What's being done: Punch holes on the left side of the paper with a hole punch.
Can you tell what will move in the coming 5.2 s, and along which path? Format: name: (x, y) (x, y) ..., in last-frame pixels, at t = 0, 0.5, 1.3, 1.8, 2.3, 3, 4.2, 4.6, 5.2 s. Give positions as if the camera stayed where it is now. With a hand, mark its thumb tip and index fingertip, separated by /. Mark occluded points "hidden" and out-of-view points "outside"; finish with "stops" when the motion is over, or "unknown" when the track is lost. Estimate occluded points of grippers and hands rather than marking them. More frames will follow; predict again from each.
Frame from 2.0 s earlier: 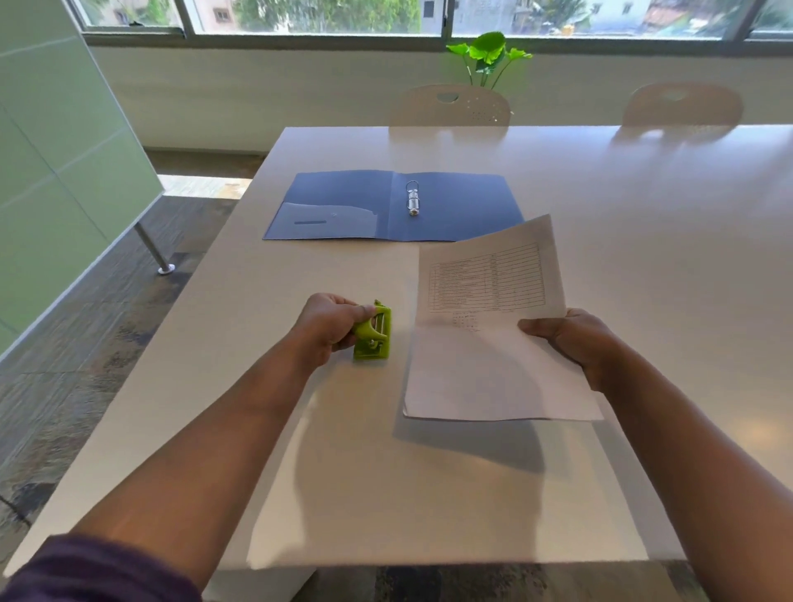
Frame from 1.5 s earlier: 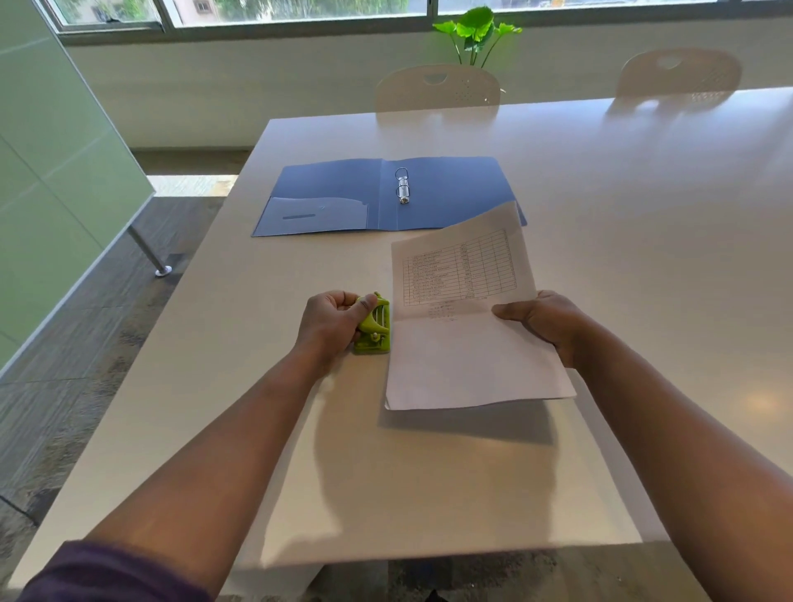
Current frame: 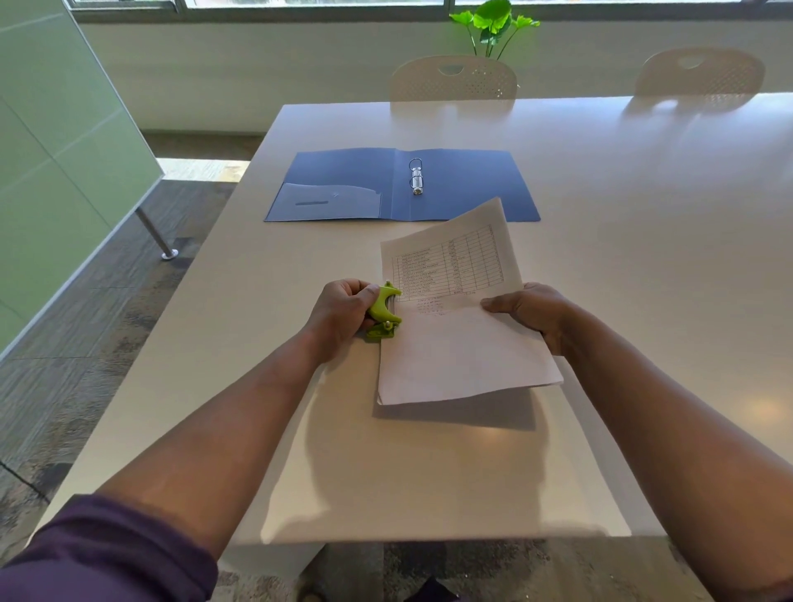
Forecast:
stack of printed papers: (458, 310) (459, 307) (459, 308) (459, 309) (459, 309) (460, 313) (475, 309) (522, 307) (612, 313)
left hand: (375, 286)/(382, 297) (374, 287)/(381, 298) (375, 285)/(381, 297) (383, 291)/(380, 298) (387, 302)/(368, 307) (383, 305)/(358, 323) (393, 295)/(364, 321) (427, 255)/(385, 274) (555, 299)/(547, 289)
right hand: (481, 306)/(482, 293) (481, 303)/(482, 291) (482, 307)/(481, 294) (483, 307)/(481, 294) (482, 307)/(479, 297) (481, 307)/(479, 299) (501, 307)/(500, 295) (551, 309)/(546, 298) (654, 310)/(648, 302)

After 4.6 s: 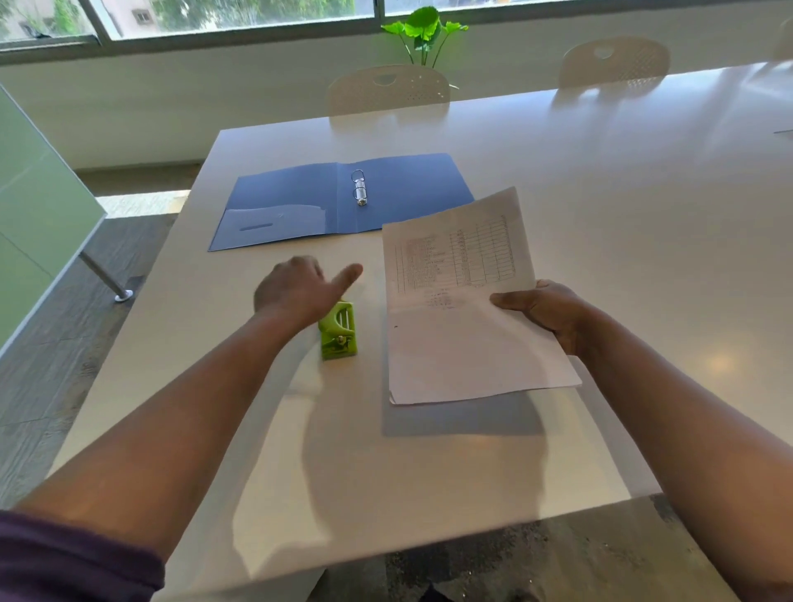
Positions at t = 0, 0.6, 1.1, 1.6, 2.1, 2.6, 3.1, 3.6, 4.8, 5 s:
green hole punch: (337, 330) (337, 330) (337, 330) (337, 330) (337, 330) (337, 330) (338, 330) (338, 330) (129, 391) (134, 392)
stack of printed papers: (468, 304) (534, 305) (582, 308) (584, 313) (595, 311) (606, 305) (627, 301) stops
left hand: (369, 266)/(331, 291) (499, 292)/(491, 283) (559, 292)/(525, 245) (564, 292)/(551, 291) (566, 290)/(551, 290) (540, 280)/(527, 271) (356, 313)/(366, 293) (338, 319)/(322, 323) (110, 376)/(107, 375) (121, 360)/(102, 358)
right hand: (495, 302)/(491, 292) (590, 289)/(585, 282) (645, 278)/(652, 261) (638, 279)/(655, 250) (575, 288)/(581, 265) (555, 276)/(557, 250) (375, 339)/(380, 292) (338, 357)/(341, 293) (103, 430)/(130, 350) (116, 404)/(148, 332)

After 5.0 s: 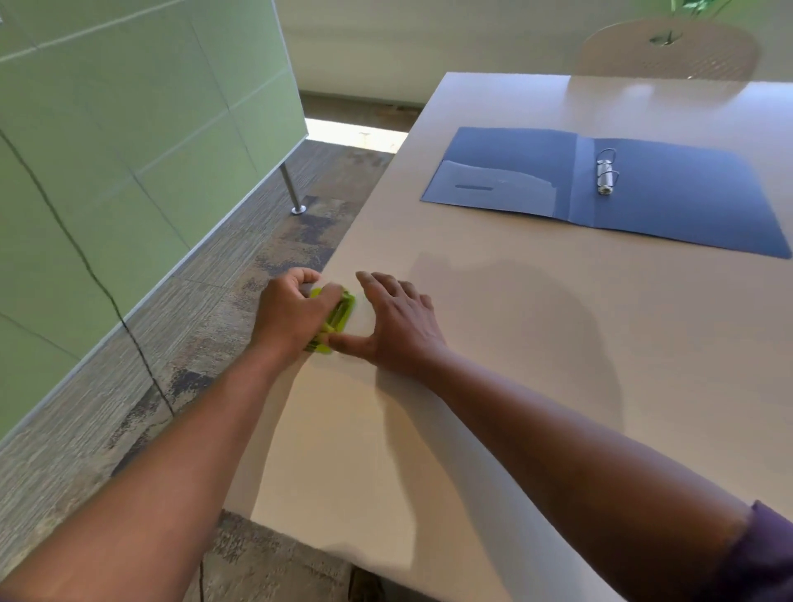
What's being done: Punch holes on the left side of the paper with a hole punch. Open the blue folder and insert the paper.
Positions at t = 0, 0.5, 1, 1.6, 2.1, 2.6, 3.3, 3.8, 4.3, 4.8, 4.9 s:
blue ring binder folder: (589, 181) (589, 181) (589, 181) (586, 182) (600, 195) (620, 238) (636, 324) (626, 361) (624, 373) (613, 372) (609, 375)
left hand: (341, 289)/(323, 279) (520, 288)/(500, 265) (608, 253)/(583, 213) (614, 241)/(586, 205) (611, 255)/(596, 228) (634, 319)/(620, 286) (675, 359)/(633, 317) (671, 370)/(655, 371) (661, 379)/(643, 385) (656, 381)/(635, 387) (653, 383)/(632, 389)
right hand: (331, 332)/(367, 270) (577, 294)/(601, 266) (706, 252)/(762, 244) (762, 215)/(781, 225) (702, 224)/(717, 224) (744, 281)/(762, 288) (792, 408)/outside outside outside outside outside

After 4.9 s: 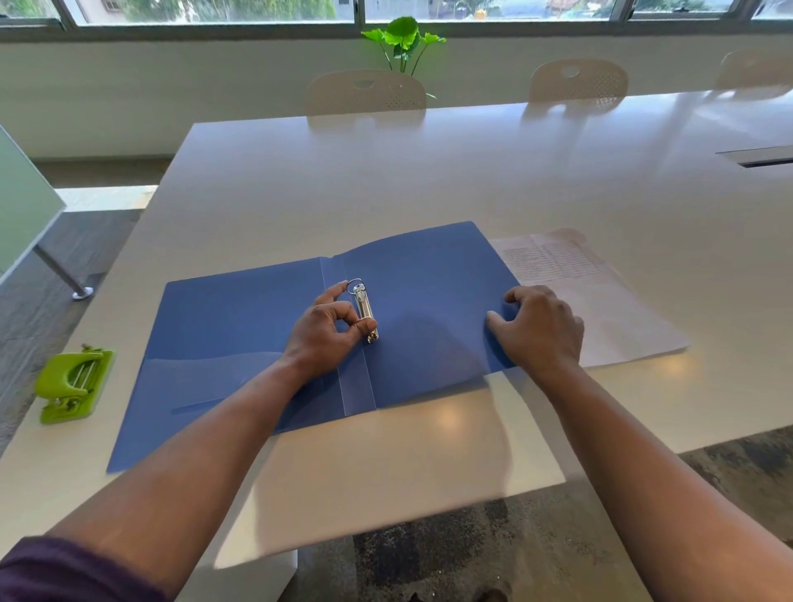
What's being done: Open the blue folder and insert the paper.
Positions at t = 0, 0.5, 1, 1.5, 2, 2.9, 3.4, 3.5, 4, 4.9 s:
stack of printed papers: (589, 295) (589, 295) (589, 295) (589, 295) (589, 295) (589, 295) (589, 295) (589, 295) (589, 295) (555, 309)
left hand: (373, 325)/(359, 334) (368, 331)/(353, 340) (370, 335)/(354, 343) (378, 346)/(359, 309) (364, 334)/(356, 314) (355, 329)/(346, 287) (358, 334)/(367, 309) (361, 337)/(369, 312) (456, 297)/(453, 279) (553, 328)/(524, 292)
right hand: (495, 311)/(510, 298) (430, 326)/(441, 318) (410, 326)/(417, 313) (409, 327)/(415, 313) (368, 335)/(389, 322) (371, 326)/(387, 295) (368, 330)/(387, 311) (369, 332)/(387, 309) (469, 293)/(469, 276) (596, 293)/(635, 296)

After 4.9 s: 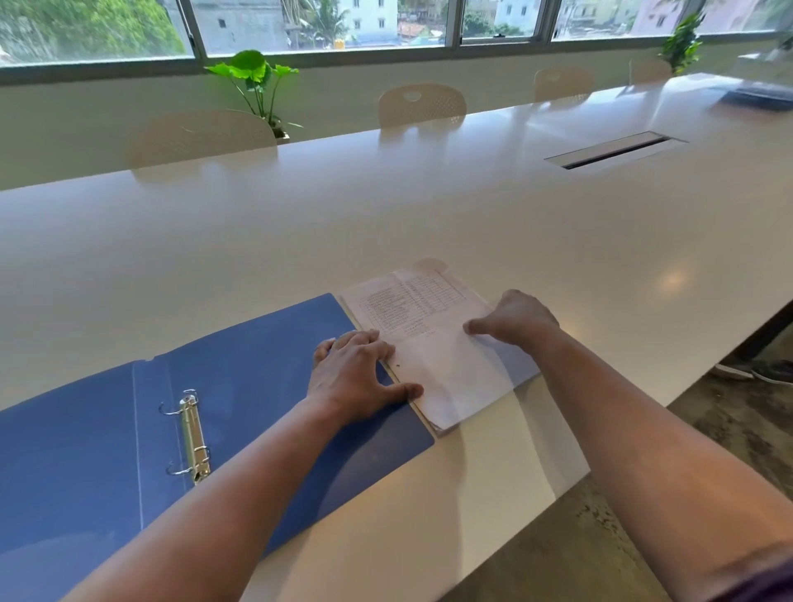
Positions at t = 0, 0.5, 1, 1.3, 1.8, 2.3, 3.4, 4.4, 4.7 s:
stack of printed papers: (440, 338) (441, 338) (435, 295) (342, 290) (228, 325) (188, 381) (133, 472) (109, 497) (73, 536)
left hand: (422, 385)/(390, 344) (423, 386)/(391, 345) (375, 307)/(363, 306) (301, 307)/(303, 287) (212, 344)/(217, 319) (194, 380)/(193, 379) (197, 432)/(180, 423) (178, 392)/(169, 379) (153, 414)/(160, 384)
right hand: (460, 328)/(498, 321) (500, 312)/(488, 318) (493, 267)/(486, 276) (431, 271)/(419, 273) (331, 328)/(330, 297) (320, 312)/(313, 306) (305, 341)/(306, 338) (317, 350)/(319, 346) (326, 366)/(343, 328)

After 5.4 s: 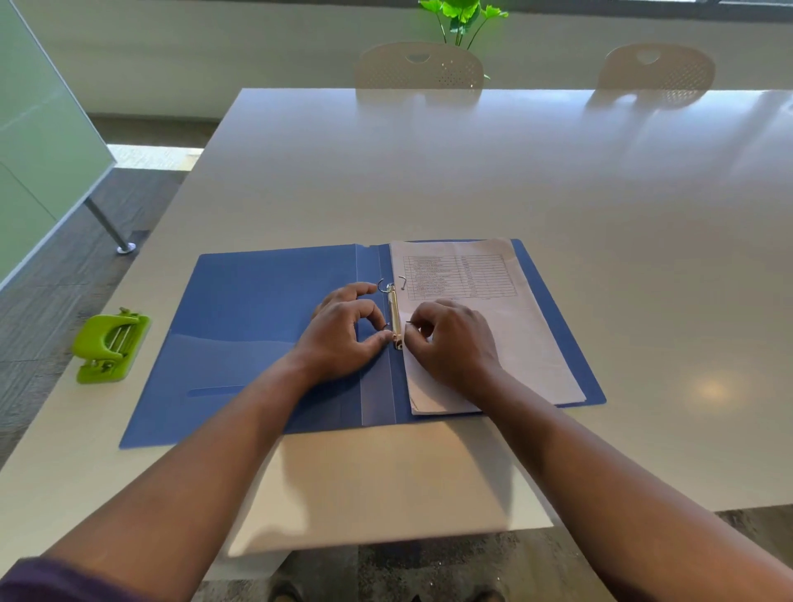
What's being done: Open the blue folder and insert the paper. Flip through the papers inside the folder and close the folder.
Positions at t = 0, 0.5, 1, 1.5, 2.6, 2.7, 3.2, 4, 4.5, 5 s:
stack of printed papers: (478, 320) (478, 320) (478, 320) (478, 320) (476, 269) (471, 263) (472, 262) (513, 209) (467, 260) (472, 265)
blue ring binder folder: (375, 330) (386, 306) (388, 304) (385, 306) (386, 299) (384, 297) (391, 296) stops
left hand: (391, 338)/(387, 333) (398, 314)/(390, 312) (396, 305)/(387, 312) (397, 307)/(397, 305) (435, 315)/(422, 283) (439, 309)/(424, 281) (442, 306)/(424, 278) (356, 223)/(375, 237) (315, 272)/(313, 264) (311, 285)/(305, 272)
right hand: (408, 324)/(413, 331) (417, 302)/(419, 314) (417, 303)/(423, 319) (416, 306)/(423, 319) (490, 295)/(512, 280) (501, 296)/(532, 286) (542, 284)/(561, 276) (436, 261)/(430, 265) (458, 270)/(456, 267) (519, 300)/(550, 289)

